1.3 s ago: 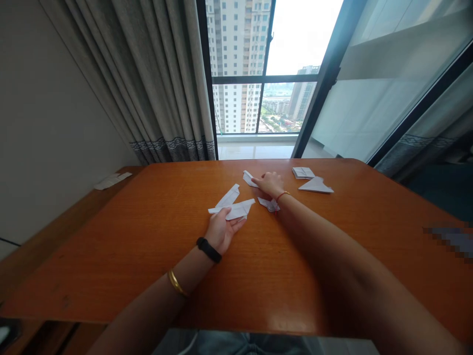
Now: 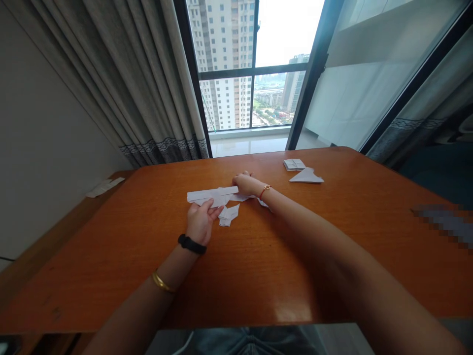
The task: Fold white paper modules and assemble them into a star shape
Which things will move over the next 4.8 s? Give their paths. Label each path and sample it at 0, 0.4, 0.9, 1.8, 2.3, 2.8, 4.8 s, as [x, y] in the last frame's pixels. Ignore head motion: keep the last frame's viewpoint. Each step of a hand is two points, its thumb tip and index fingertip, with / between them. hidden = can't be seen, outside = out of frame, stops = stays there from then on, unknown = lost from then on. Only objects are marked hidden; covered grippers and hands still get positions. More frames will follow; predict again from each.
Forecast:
long folded white paper module: [206, 196] [230, 208] hidden hidden hidden hidden hidden
long folded white paper module: [235, 199] [248, 203] [241, 210] [244, 220] [304, 199] [306, 191] [311, 190]
winged white paper module: [262, 202] [262, 202] [262, 202] [262, 202] [262, 202] [262, 202] [292, 218]
left hand: [214, 200]/[208, 198] [240, 214]/[238, 205] [245, 215]/[240, 203] [243, 221]/[244, 226] [250, 227]/[245, 207] [253, 234]/[250, 212] [234, 208]/[232, 207]

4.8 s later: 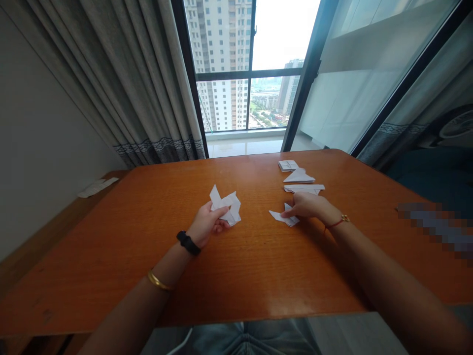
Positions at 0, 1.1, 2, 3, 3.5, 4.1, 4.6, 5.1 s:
winged white paper module: [285, 216] [250, 207] [245, 212] [241, 215] [245, 213] [243, 212] [274, 203] [316, 206]
left hand: [230, 207]/[227, 206] [235, 213]/[243, 209] [240, 212]/[244, 203] [241, 223]/[238, 209] [244, 219]/[243, 224] [245, 216]/[242, 218] [245, 217]/[240, 214] [241, 218]/[238, 211]
right hand: [283, 214]/[298, 212] [247, 208]/[251, 206] [243, 215]/[243, 216] [246, 220]/[243, 216] [245, 218]/[245, 216] [248, 208]/[251, 211] [278, 208]/[282, 208] [319, 213]/[319, 206]

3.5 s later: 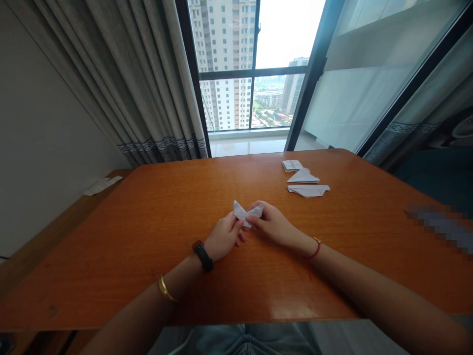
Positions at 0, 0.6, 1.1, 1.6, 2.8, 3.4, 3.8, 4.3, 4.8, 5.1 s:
winged white paper module: [248, 214] [246, 212] [278, 203] [320, 207] [318, 207] [327, 207] [328, 207] stops
left hand: [246, 219]/[245, 224] [248, 217]/[244, 218] [247, 217]/[242, 214] [244, 218]/[241, 211] [244, 219]/[241, 214] [244, 221]/[243, 216] [245, 221]/[244, 221] [248, 229]/[243, 237] [249, 234]/[242, 240] [249, 238]/[242, 241]
right hand: [247, 218]/[247, 216] [251, 209]/[254, 211] [281, 208]/[286, 208] [324, 214]/[324, 206] [320, 216]/[315, 209] [330, 215]/[327, 210] [295, 203]/[305, 202] [250, 231]/[260, 238] stops

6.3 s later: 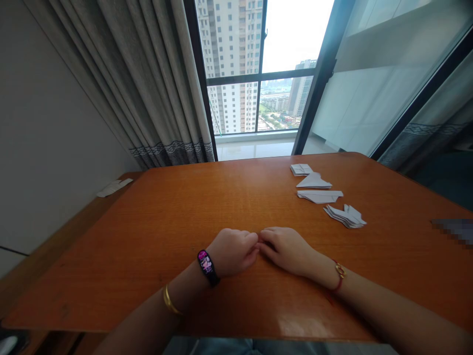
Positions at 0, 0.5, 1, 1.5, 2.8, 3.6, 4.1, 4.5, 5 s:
right hand: [260, 244]/[265, 250] [259, 245]/[265, 250] [257, 246]/[264, 251] [258, 245]/[263, 249] [305, 195]/[302, 195] [301, 195]/[302, 191] [306, 195]/[306, 191] [304, 194]/[307, 190] [264, 241]/[261, 245]

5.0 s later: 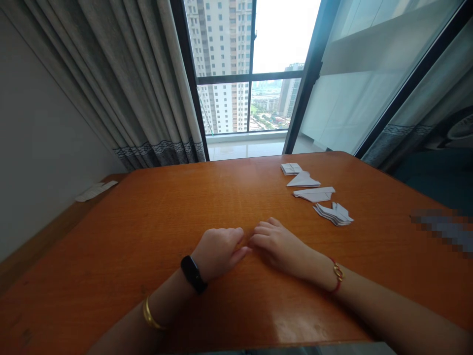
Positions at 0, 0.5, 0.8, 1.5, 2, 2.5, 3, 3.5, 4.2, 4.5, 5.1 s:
right hand: [254, 243]/[252, 248] [249, 253]/[250, 255] [250, 253]/[250, 255] [251, 250]/[249, 253] [251, 249]/[248, 252] [251, 250]/[249, 253] stops

